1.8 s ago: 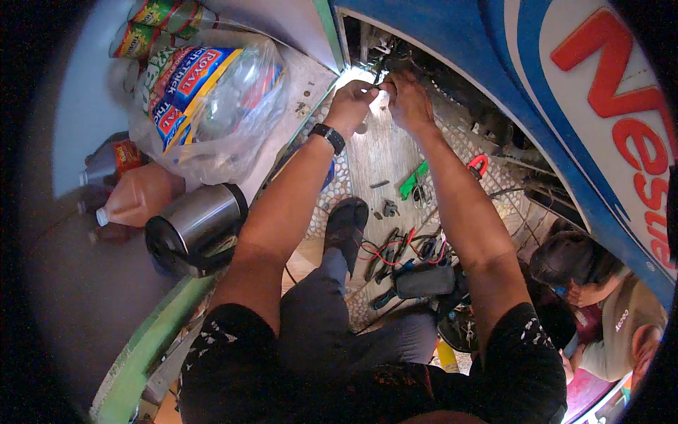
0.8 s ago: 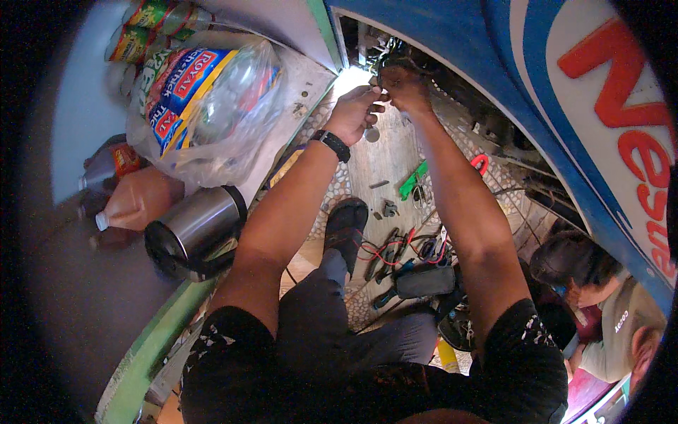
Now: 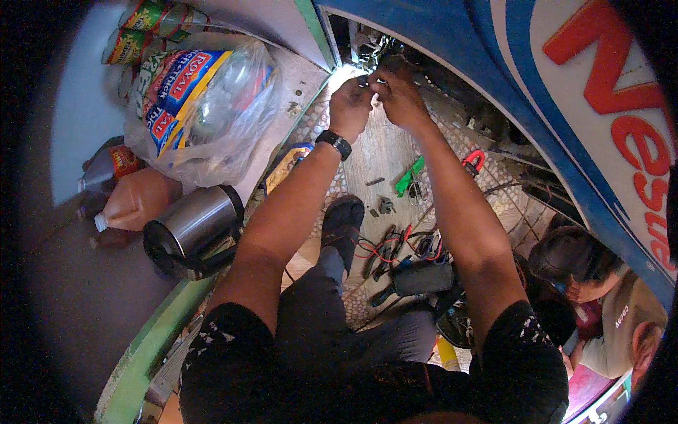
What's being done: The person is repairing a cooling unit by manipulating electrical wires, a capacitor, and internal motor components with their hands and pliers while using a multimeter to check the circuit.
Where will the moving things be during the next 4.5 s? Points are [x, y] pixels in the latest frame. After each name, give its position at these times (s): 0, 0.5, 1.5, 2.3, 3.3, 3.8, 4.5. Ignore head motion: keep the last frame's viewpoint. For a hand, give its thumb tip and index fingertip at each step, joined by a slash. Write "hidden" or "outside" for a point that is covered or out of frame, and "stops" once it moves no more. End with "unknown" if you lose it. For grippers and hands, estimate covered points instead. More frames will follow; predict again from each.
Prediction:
silver capacitor with wires and connector: [370, 85] [379, 84] [378, 78] [356, 81] [379, 88] [386, 87] [381, 84]
left hand: [369, 90]/[371, 88] [371, 91]/[375, 90] [373, 83]/[367, 80] [361, 88]/[338, 66] [372, 92]/[372, 82] [377, 92]/[377, 78] [370, 87]/[370, 84]
right hand: [369, 87]/[372, 82] [384, 87]/[384, 89] [385, 86]/[390, 84] [353, 84]/[370, 67] [381, 81]/[377, 86] [393, 89]/[392, 85] [389, 76]/[389, 77]

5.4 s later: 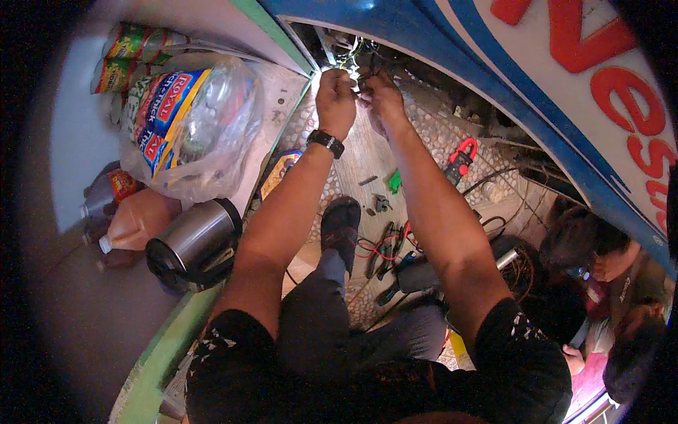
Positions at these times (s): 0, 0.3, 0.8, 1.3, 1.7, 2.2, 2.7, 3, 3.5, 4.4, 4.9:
silver capacitor with wires and connector: [359, 89] [362, 86] [364, 87] [369, 88] [363, 91] [362, 95] [364, 90] [366, 88] [368, 85] [388, 82] [392, 89]
small black relay: hidden hidden hidden hidden hidden hidden [432, 218] [431, 216] [416, 206] [422, 206] [426, 206]
left hand: [349, 78]/[348, 77] [358, 84]/[356, 79] [362, 85]/[363, 83] [374, 75]/[377, 80] [362, 63]/[369, 65] [375, 62]/[370, 64] [384, 45]/[366, 44] [384, 41]/[374, 42] [358, 42]/[359, 38] [386, 43]/[385, 32] [386, 33]/[383, 23]
right hand: [364, 77]/[363, 70] [362, 78]/[365, 74] [366, 77]/[365, 86] [368, 87]/[372, 85] [372, 86]/[365, 92] [379, 93]/[376, 95] [429, 216]/[431, 212] [426, 218]/[432, 209] [412, 212]/[420, 197] [416, 214]/[430, 195] [417, 214]/[433, 195]

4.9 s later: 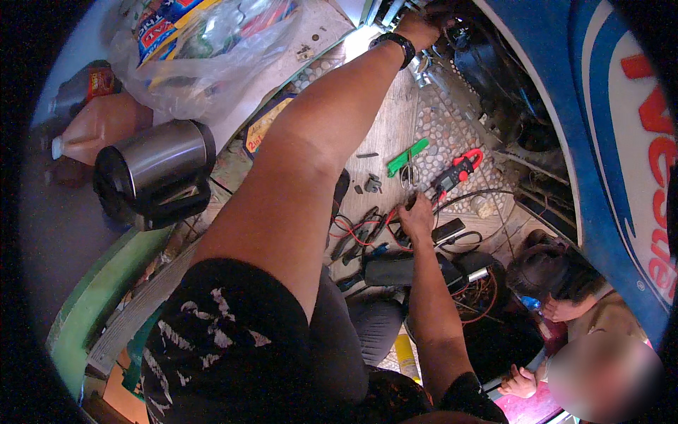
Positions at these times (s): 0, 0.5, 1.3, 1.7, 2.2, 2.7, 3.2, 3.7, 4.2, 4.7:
silver capacitor with wires and connector: [421, 74] [419, 73] [399, 84] [411, 80] [417, 77] [425, 81] [425, 82] [420, 77] stops
left hand: [440, 21]/[439, 12] [440, 26]/[432, 19] [404, 15]/[410, 16] [436, 17]/[440, 20] [451, 12]/[457, 9] [449, 13]/[454, 11] [444, 11]/[449, 12] [444, 12]/[445, 15] [446, 14]/[447, 15] [446, 23]/[444, 13]

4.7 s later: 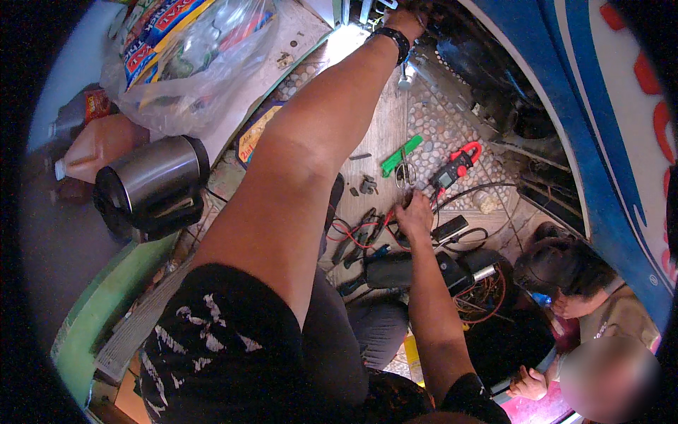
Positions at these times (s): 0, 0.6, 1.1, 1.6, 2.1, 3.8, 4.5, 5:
silver capacitor with wires and connector: [408, 72] [409, 72] [410, 72] [407, 70] [404, 69] [394, 35] [404, 29] [402, 29]
small black relay: [407, 198] [407, 198] [408, 199] [405, 200] [414, 130] hidden hidden [401, 170]
left hand: [431, 16]/[429, 6] [408, 31]/[420, 17] [417, 23]/[424, 9] [428, 20]/[431, 8] [405, 57]/[403, 46] [396, 24]/[387, 21] [379, 63]/[381, 31] [385, 42]/[393, 15]
right hand: [399, 207]/[417, 192] [399, 208]/[416, 192] [399, 208]/[417, 191] [398, 210]/[415, 193] [407, 136]/[422, 120] [397, 50]/[401, 29] [382, 71]/[398, 45] [363, 194]/[374, 176]

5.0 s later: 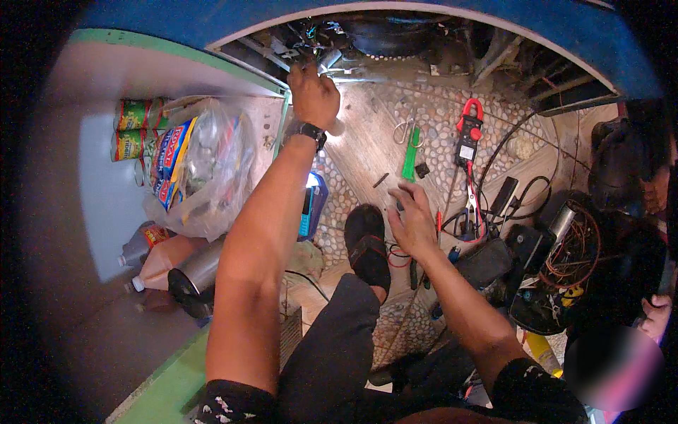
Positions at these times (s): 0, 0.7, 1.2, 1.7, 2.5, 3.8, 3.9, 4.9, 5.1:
left hand: [326, 80]/[313, 56] [338, 51]/[327, 31] [339, 51]/[332, 34] [350, 39]/[340, 29] [351, 61]/[339, 41] [353, 63]/[343, 47] [352, 69]/[337, 47] [358, 86]/[340, 58] [371, 132]/[362, 107]
right hand: [393, 210]/[395, 189] [422, 203]/[421, 187] [423, 194]/[421, 177] [440, 188]/[439, 173] [434, 189]/[434, 174] [441, 191]/[443, 177] [440, 192]/[441, 178] [443, 266]/[447, 252] [452, 256]/[455, 244]

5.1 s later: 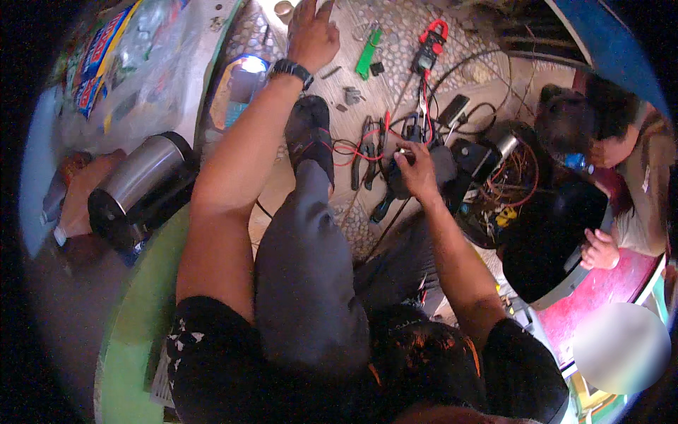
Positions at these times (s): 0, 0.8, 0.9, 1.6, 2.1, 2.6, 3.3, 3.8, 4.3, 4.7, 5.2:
black power strip: [452, 110] [452, 110] [440, 99] [431, 95] [426, 98] [432, 97] [425, 97] [428, 100] [434, 105] [435, 109] [427, 104]
black power plug with cord: hidden [456, 114] [442, 106] [444, 111] [445, 102] [441, 112] [440, 111] [442, 109] [445, 114] [448, 117] [463, 120]
black zippered pouch: [427, 170] [427, 170] [427, 170] [405, 192] [394, 192] [394, 183] stops
red and black clamp multimeter: [428, 48] [428, 48] [428, 48] [442, 55] stops
left hand: [335, 22]/outside [432, 126]/[434, 116] [435, 126]/[436, 114] [445, 112]/[431, 87] [434, 113]/[436, 100] [434, 110]/[432, 84] [427, 110]/[424, 83] [430, 111]/[429, 90] [432, 108]/[435, 88] [452, 82]/[435, 81] [438, 117]/[431, 89]
right hand: [397, 158]/[400, 147] [457, 111]/[458, 112] [452, 116]/[457, 114] [427, 161]/[431, 148] [415, 171]/[419, 153] [431, 164]/[443, 153] [448, 116]/[452, 110] [450, 111]/[452, 107] [448, 113]/[449, 109] [447, 123]/[451, 115] [461, 125]/[462, 113]

